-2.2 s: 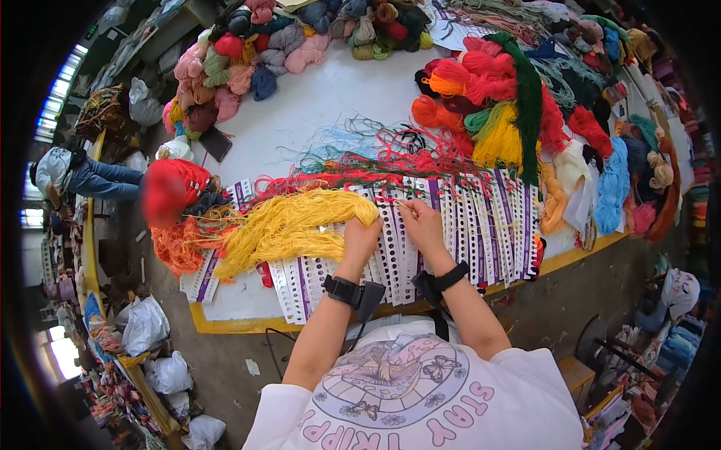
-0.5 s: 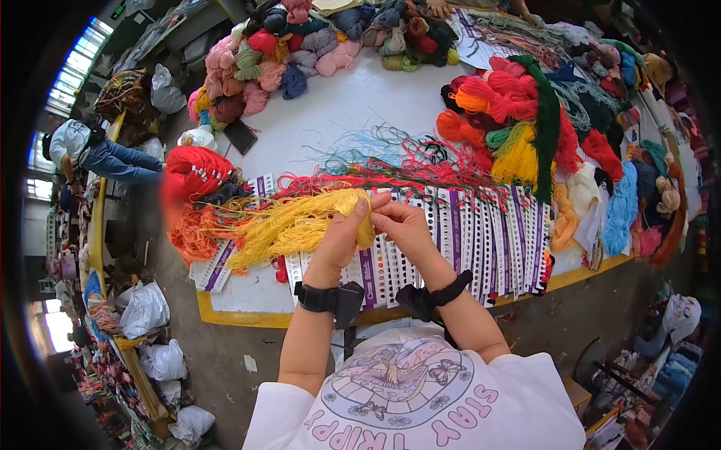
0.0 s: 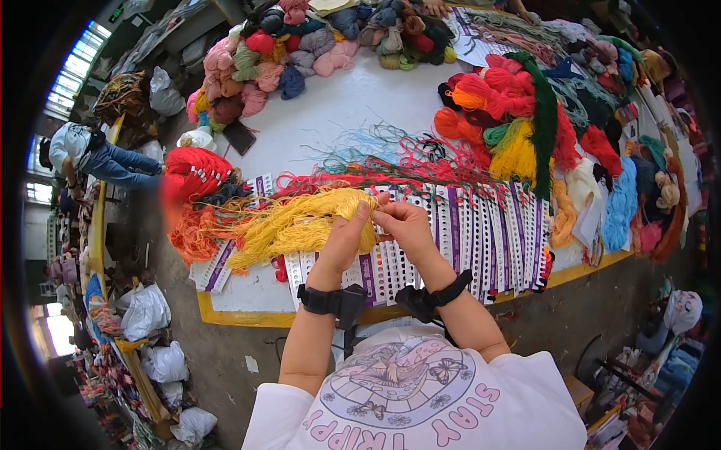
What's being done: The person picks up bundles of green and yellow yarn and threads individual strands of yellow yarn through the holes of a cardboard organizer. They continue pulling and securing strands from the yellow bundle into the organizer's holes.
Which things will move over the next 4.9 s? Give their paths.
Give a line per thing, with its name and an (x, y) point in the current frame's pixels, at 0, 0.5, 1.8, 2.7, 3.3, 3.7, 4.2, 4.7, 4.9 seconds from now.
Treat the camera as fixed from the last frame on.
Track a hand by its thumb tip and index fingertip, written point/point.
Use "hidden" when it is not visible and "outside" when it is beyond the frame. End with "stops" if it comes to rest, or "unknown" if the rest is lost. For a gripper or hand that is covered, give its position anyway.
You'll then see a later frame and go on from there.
pale yellow yarn bundle: (304, 222) (284, 217) (325, 212) (276, 222) (293, 226) (298, 228) (352, 211) (337, 215) (342, 213)
left hand: (365, 201)/(382, 196) (227, 209)/(233, 204) (414, 212)/(411, 215) (261, 190)/(269, 191) (352, 199)/(369, 193) (344, 195)/(352, 193) (445, 219)/(447, 217) (426, 209)/(422, 213) (427, 210)/(423, 216)
right hand: (375, 210)/(374, 214) (583, 222)/(576, 220) (428, 221)/(429, 218) (418, 214)/(423, 208) (382, 204)/(374, 206) (419, 203)/(412, 197) (471, 214)/(464, 210) (445, 205)/(442, 207) (441, 206)/(439, 206)

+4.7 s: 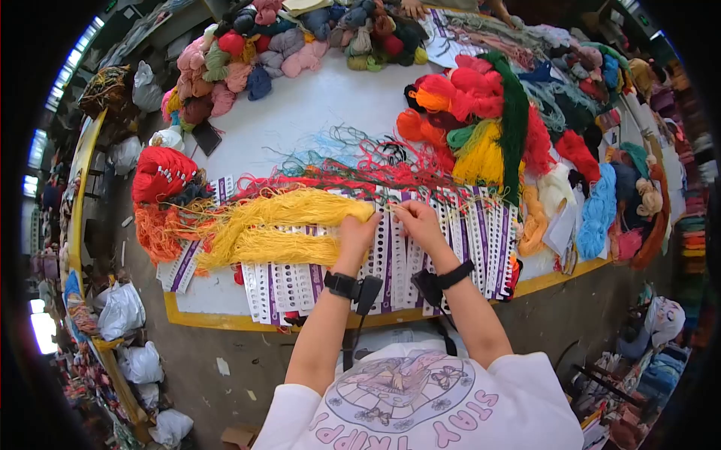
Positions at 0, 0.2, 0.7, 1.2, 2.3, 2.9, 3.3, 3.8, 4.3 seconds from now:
left hand: (378, 214)/(374, 217) (378, 215)/(375, 221) (378, 211)/(375, 214) (392, 224)/(392, 216) (342, 200)/(361, 196) (357, 201)/(361, 194) (353, 199)/(359, 196) (349, 200)/(354, 196) (358, 203)/(360, 198)
right hand: (397, 209)/(394, 212) (393, 211)/(392, 210) (388, 217)/(389, 214) (394, 208)/(396, 217) (372, 211)/(367, 212) (371, 209)/(369, 210) (364, 212)/(363, 211) (366, 208)/(363, 215) (372, 207)/(366, 216)

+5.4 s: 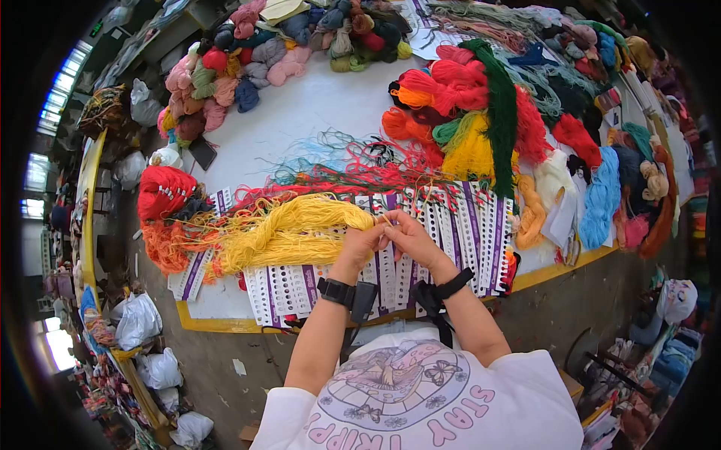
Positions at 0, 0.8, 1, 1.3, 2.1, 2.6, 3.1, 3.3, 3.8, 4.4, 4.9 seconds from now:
pale yellow yarn bundle: (293, 225) (294, 226) (289, 227) (290, 228) (288, 229) (281, 231) (244, 249) (246, 247) (272, 234) (299, 227) (300, 226)
left hand: (383, 224)/(383, 224) (385, 218)/(381, 223) (373, 222)/(370, 229) (372, 219)/(371, 224) (353, 214)/(356, 213) (275, 199)/(283, 204) (261, 202)/(299, 189) (285, 204)/(313, 191) (318, 204)/(330, 205) (389, 221)/(383, 224) (383, 212)/(383, 213)
right hand: (386, 226)/(381, 227) (400, 192)/(402, 191) (397, 195)/(399, 195) (383, 220)/(386, 219) (385, 222)/(388, 221) (381, 217)/(387, 210) (317, 215)/(316, 208) (316, 214)/(314, 212) (537, 198)/(536, 198) (405, 218)/(407, 218) (403, 221)/(405, 218)

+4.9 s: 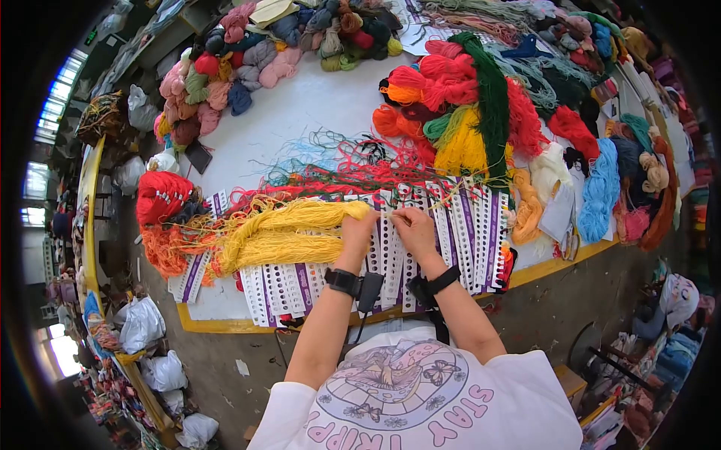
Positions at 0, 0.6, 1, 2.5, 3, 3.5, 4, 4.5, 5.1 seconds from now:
pale yellow yarn bundle: (291, 226) (263, 223) (237, 243) (295, 230) (293, 226) (290, 224) (247, 219) (222, 249) (252, 244)
left hand: (374, 210)/(374, 212) (229, 204)/(237, 206) (261, 194)/(298, 183) (392, 217)/(387, 218) (381, 213)/(382, 220) (370, 204)/(379, 210) (210, 195)/(220, 193) (256, 187)/(299, 177) (320, 200)/(330, 192)
right hand: (394, 218)/(395, 216) (394, 209)/(396, 209) (301, 209)/(298, 209) (405, 214)/(404, 217) (394, 217)/(395, 215) (397, 214)/(399, 217) (398, 209)/(401, 207) (288, 202)/(288, 202) (381, 189)/(367, 190)

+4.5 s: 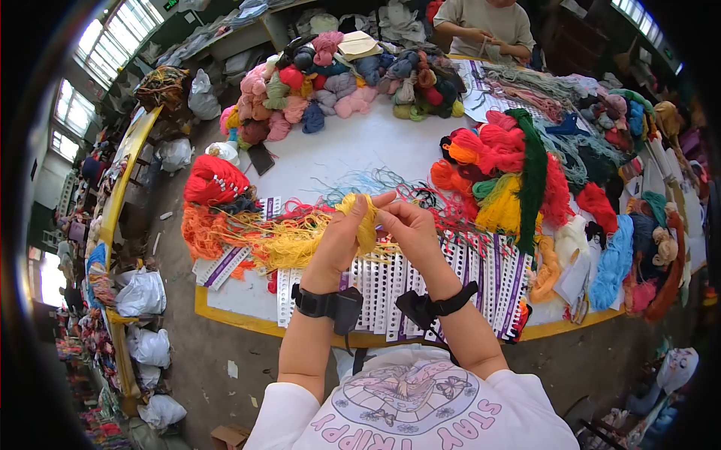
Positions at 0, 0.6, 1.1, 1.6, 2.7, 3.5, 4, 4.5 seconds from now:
pale yellow yarn bundle: (310, 236) (332, 242) (367, 238) (357, 244) (364, 240) (339, 236) (347, 239) (338, 228)
left hand: (360, 195)/(391, 199) (400, 221)/(407, 218) (451, 255)/(451, 257) (437, 256)/(431, 257) (430, 244)/(436, 248) (376, 210)/(400, 214) (417, 227)/(424, 223) (299, 200)/(308, 200)
right hand: (379, 215)/(376, 216) (449, 223)/(438, 222) (469, 258)/(463, 255) (454, 259)/(455, 259) (449, 260)/(448, 259) (426, 243)/(425, 238) (430, 236)/(424, 237) (587, 298)/(584, 291)

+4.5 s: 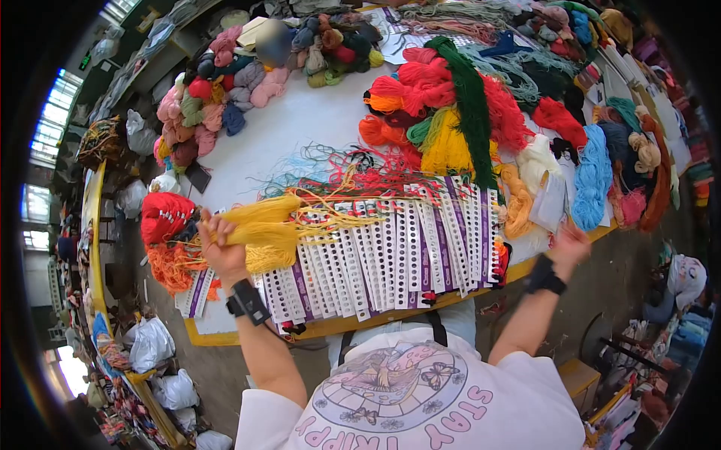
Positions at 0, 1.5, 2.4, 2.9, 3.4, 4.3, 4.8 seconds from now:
pale yellow yarn bundle: (259, 228) (311, 226) (271, 228) (281, 239) (256, 245) (301, 241) (294, 240)
left hand: (213, 216)/(220, 212) (388, 213)/(393, 215) (308, 198)/(319, 196) (278, 241)/(289, 240) (199, 232)/(207, 226) (350, 183)/(379, 175) (352, 184)/(359, 182)
right hand: (569, 225)/(564, 217) (413, 219)/(416, 225) (361, 234)/(365, 198) (379, 236)/(384, 200) (386, 225)/(404, 191) (397, 198)/(395, 195) (406, 180)/(400, 175)

